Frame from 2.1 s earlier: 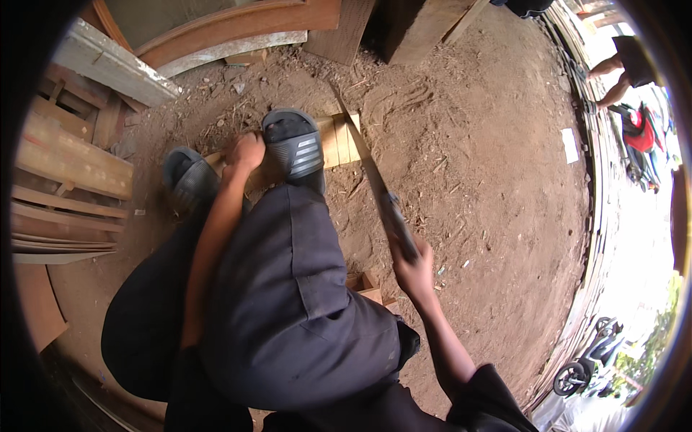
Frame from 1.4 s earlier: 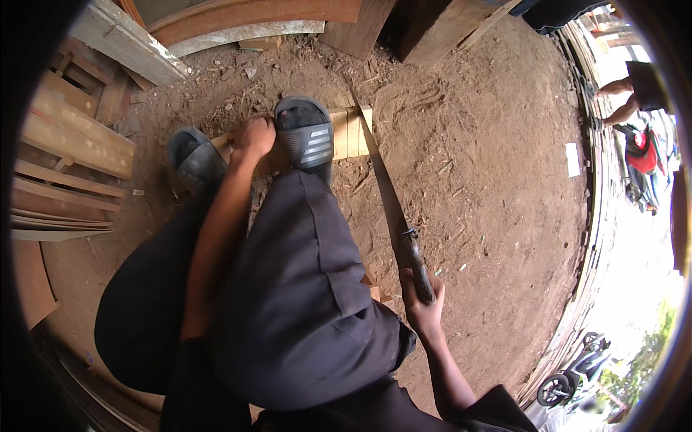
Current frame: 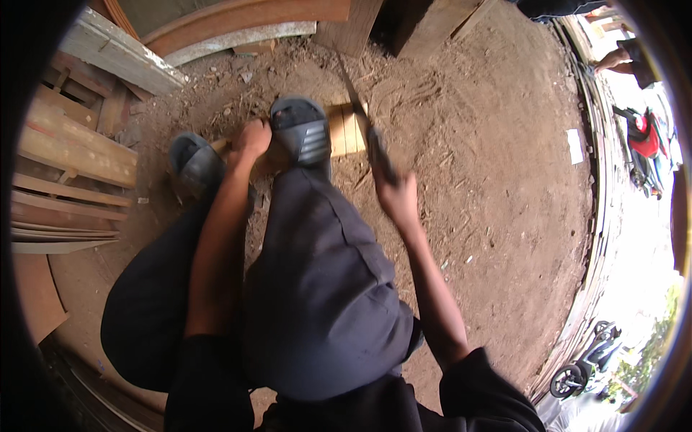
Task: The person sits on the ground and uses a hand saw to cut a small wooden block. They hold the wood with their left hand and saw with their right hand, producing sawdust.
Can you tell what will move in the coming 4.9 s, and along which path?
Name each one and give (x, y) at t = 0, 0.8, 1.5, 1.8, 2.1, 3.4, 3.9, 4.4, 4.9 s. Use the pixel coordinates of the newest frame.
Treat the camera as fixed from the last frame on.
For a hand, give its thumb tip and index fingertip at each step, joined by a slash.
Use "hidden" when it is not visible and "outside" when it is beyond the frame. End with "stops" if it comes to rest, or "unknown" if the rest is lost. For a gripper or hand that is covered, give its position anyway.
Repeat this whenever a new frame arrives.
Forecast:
hand saw: (365, 122) (400, 215) (382, 131) (400, 208) (371, 112) (374, 152) (369, 128) (358, 105) (371, 129)
right hand: (384, 177)/(383, 187) (416, 271)/(413, 271) (394, 180)/(393, 194) (418, 270)/(414, 270) (382, 165)/(384, 176) (388, 207)/(388, 217) (377, 173)/(377, 185) (374, 155)/(377, 166) (388, 177)/(388, 186)

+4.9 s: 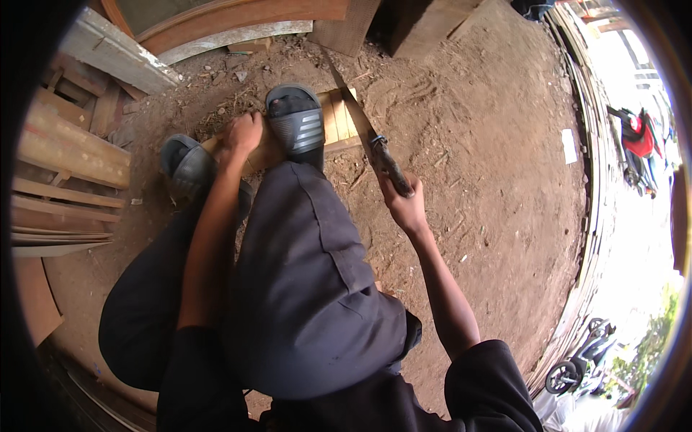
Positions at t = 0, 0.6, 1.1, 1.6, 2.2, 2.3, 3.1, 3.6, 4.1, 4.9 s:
hand saw: (364, 129) (366, 138) (365, 112) (367, 134) (362, 124) (378, 180) (366, 120) (367, 114) (365, 119) (381, 194)
left hand: (259, 114)/(251, 123) (266, 114)/(258, 124) (268, 119)/(261, 126) (266, 118)/(260, 125) (265, 115)/(260, 124) (264, 116)/(260, 121) (270, 116)/(263, 124) (272, 117)/(263, 125) (271, 115)/(264, 122) (266, 116)/(257, 124)
right hand: (382, 176)/(382, 185) (381, 193)/(383, 202) (377, 160)/(376, 171) (384, 187)/(382, 198) (376, 178)/(377, 190) (395, 237)/(392, 240) (384, 177)/(385, 189) (375, 167)/(376, 177) (377, 177)/(378, 187) (399, 246)/(398, 251)

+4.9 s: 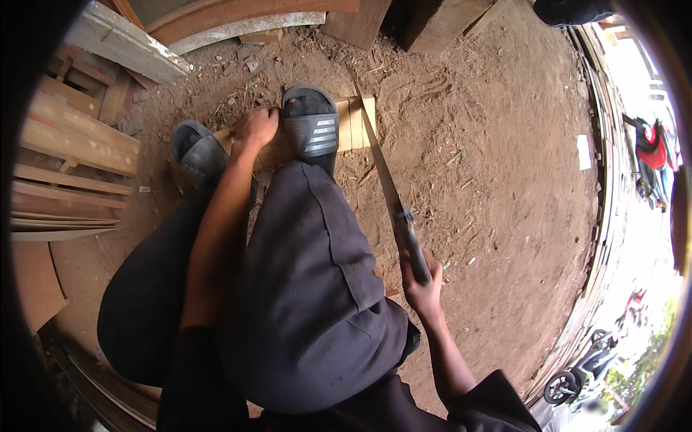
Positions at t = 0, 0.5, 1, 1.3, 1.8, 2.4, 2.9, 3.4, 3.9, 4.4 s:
hand saw: (389, 192) (393, 180) (392, 181) (371, 118) (370, 111) (403, 174) (379, 131) stops
right hand: (405, 248)/(403, 253) (407, 234)/(405, 232) (402, 232)/(400, 237) (382, 170)/(382, 179) (384, 167)/(385, 178) (421, 237)/(420, 247) (399, 184)/(398, 190) (403, 183)/(400, 168) (403, 195)/(402, 179) (400, 185)/(398, 187)

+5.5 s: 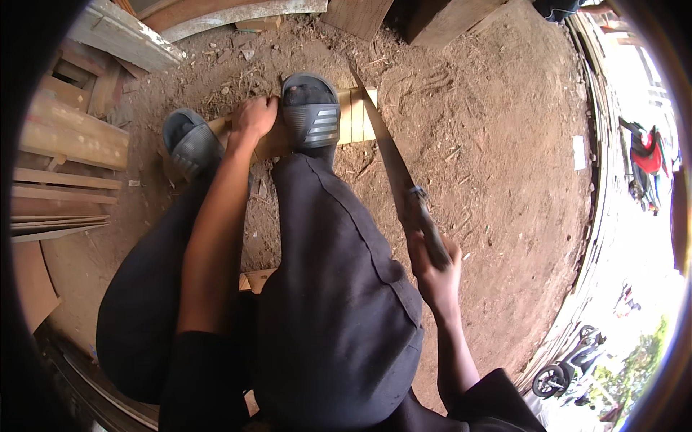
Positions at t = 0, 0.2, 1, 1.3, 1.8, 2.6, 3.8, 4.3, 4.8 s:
hand saw: (396, 174) (390, 115) (397, 112) (402, 177) (389, 165) (381, 129) (377, 123) (374, 114) (385, 123)
left hand: (276, 96)/(269, 103) (285, 101)/(276, 107) (290, 92)/(279, 102) (278, 93)/(269, 101) (279, 93)/(268, 102) (278, 103)/(273, 94) (279, 112)/(270, 94) (281, 109)/(274, 91) (285, 106)/(273, 93)
right hand: (411, 223)/(410, 208) (404, 164)/(402, 177) (422, 177)/(417, 174) (423, 232)/(416, 236) (408, 224)/(406, 230) (393, 179)/(392, 189) (387, 177)/(386, 183) (388, 171)/(386, 182) (393, 175)/(391, 186)

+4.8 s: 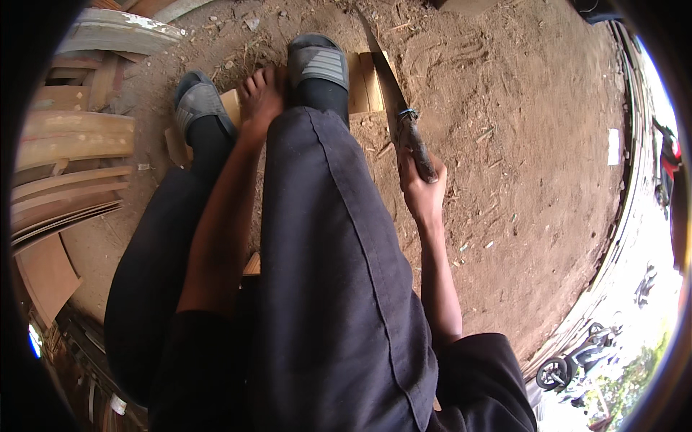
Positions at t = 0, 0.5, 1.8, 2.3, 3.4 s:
hand saw: (394, 100) (387, 90) (396, 156) (398, 154) (374, 127)
left hand: (283, 82)/(268, 69) (283, 85)/(269, 74) (275, 87)/(261, 76) (274, 93)/(262, 75) (248, 87)/(249, 67)
right hand: (403, 162)/(401, 174) (399, 150)/(399, 163) (410, 213)/(406, 209) (410, 211)/(408, 217) (386, 214)/(390, 211)

